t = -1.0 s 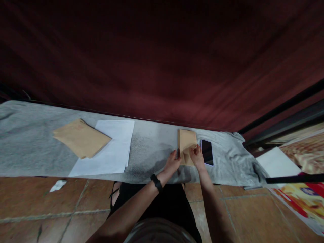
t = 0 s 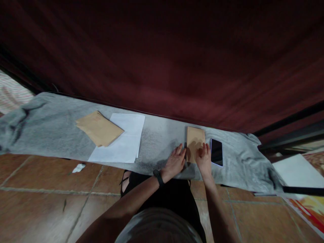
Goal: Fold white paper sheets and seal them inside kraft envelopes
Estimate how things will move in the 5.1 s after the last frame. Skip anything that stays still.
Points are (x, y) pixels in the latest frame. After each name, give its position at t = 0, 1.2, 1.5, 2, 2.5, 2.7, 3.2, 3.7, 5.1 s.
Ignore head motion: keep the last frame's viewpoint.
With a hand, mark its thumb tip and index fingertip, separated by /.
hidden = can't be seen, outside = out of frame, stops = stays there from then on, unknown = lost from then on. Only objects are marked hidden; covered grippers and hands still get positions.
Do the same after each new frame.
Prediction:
left hand: (182, 160)/(186, 150) (139, 152)/(137, 145) (137, 151)/(137, 149) (137, 156)/(129, 148) (134, 157)/(129, 149) (129, 156)/(127, 148) (133, 155)/(131, 150) (132, 153)/(131, 149) (125, 147)/(123, 155)
right hand: (197, 151)/(202, 143) (171, 166)/(170, 157) (171, 166)/(170, 157) (171, 166)/(170, 157) (171, 166)/(170, 157) (171, 166)/(170, 157) (171, 166)/(170, 157) (184, 163)/(186, 153) (163, 163)/(159, 156)

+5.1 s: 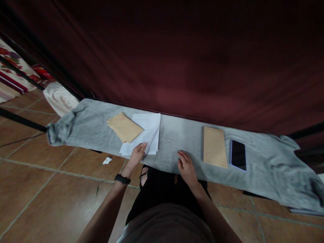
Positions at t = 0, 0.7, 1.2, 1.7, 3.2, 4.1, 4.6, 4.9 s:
white paper sheet: (146, 133) (147, 131) (175, 143) (178, 143) stops
left hand: (146, 143)/(145, 151) (151, 143)/(154, 138) (186, 164)/(191, 158) (189, 167)/(193, 162) (174, 150)/(175, 141) (175, 152)/(173, 142) stops
right hand: (180, 161)/(176, 153) (152, 152)/(155, 144) (198, 158)/(187, 155) unknown

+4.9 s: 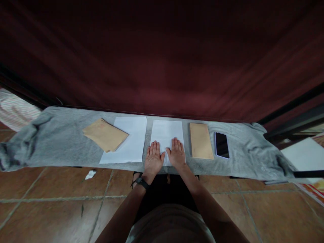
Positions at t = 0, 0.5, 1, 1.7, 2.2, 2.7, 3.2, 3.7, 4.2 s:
left hand: (163, 153)/(158, 143) (163, 153)/(158, 143) (161, 154)/(158, 144) (174, 166)/(172, 154) (162, 169)/(157, 154) (167, 165)/(165, 153) (163, 162)/(164, 151) (170, 141)/(168, 133) (166, 139)/(166, 130)
right hand: (168, 148)/(173, 141) (217, 201)/(215, 202) (164, 155)/(166, 146) (175, 160)/(180, 149) (174, 161)/(179, 150) (174, 158)/(178, 148) (170, 153)/(173, 144) (172, 153)/(176, 144) (167, 138)/(169, 132)

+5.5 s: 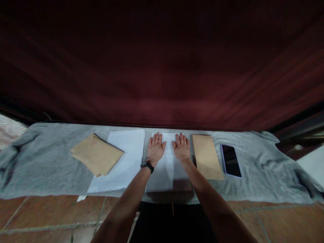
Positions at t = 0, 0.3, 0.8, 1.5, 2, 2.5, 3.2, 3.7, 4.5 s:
left hand: (164, 143)/(160, 135) (165, 143)/(160, 135) (166, 143)/(161, 135) (166, 144)/(161, 136) (166, 149)/(164, 141) (165, 145)/(165, 137) (163, 145)/(161, 137) (160, 153)/(157, 144) (165, 143)/(165, 136)
right hand: (174, 142)/(178, 135) (174, 142)/(178, 135) (174, 143)/(179, 135) (174, 143)/(179, 135) (176, 142)/(178, 135) (167, 144)/(167, 138) (172, 145)/(174, 137) (173, 148)/(177, 141) (168, 143)/(169, 137)

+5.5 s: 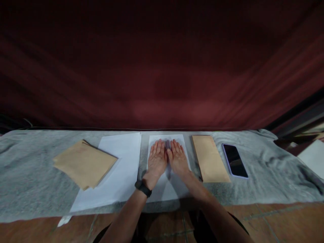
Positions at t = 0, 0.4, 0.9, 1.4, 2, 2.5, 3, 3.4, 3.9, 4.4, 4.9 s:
white paper sheet: (169, 167) (169, 167) (169, 167) (169, 167) (169, 167) (169, 167) (169, 167) (169, 167) (169, 172) (167, 176) (168, 170)
left hand: (163, 153)/(162, 143) (163, 163)/(163, 151) (168, 174)/(168, 161) (167, 179)/(162, 165) (170, 191)/(168, 173) (164, 192)/(159, 174) (163, 204)/(169, 186) (157, 198)/(167, 188) (153, 200)/(156, 185) (152, 200)/(153, 200) (150, 178)/(150, 180)
right hand: (170, 151)/(171, 142) (169, 163)/(172, 152) (172, 176)/(173, 162) (176, 180)/(181, 164) (173, 190)/(175, 172) (180, 189)/(182, 171) (177, 201)/(174, 182) (180, 202)/(174, 183) (189, 191)/(186, 196) (189, 200)/(186, 201) (189, 172)/(186, 172)

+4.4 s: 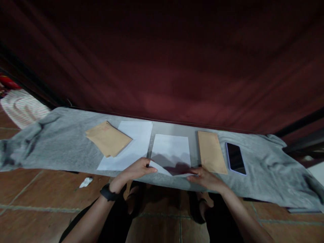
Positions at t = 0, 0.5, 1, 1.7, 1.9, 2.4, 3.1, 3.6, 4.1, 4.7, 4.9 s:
white paper sheet: (171, 157) (172, 154) (171, 152) (172, 147) (172, 147) (173, 147) (171, 160) (172, 153) (172, 150) stops
left hand: (157, 171)/(157, 173) (157, 155)/(157, 158) (155, 152)/(154, 153) (154, 146)/(153, 144) (154, 144)/(153, 143) (159, 147)/(159, 145) (158, 172)/(155, 173) (156, 152)/(156, 156) (157, 147)/(155, 147) (158, 145)/(155, 144) (158, 145)/(155, 144)
right hand: (187, 177)/(184, 179) (190, 157)/(188, 159) (188, 154)/(189, 155) (186, 148)/(187, 151) (187, 149)/(187, 152) (188, 149)/(186, 148) (187, 177)/(183, 180) (188, 158)/(189, 160) (186, 152)/(191, 144) (185, 147)/(187, 142) (176, 149)/(177, 142)

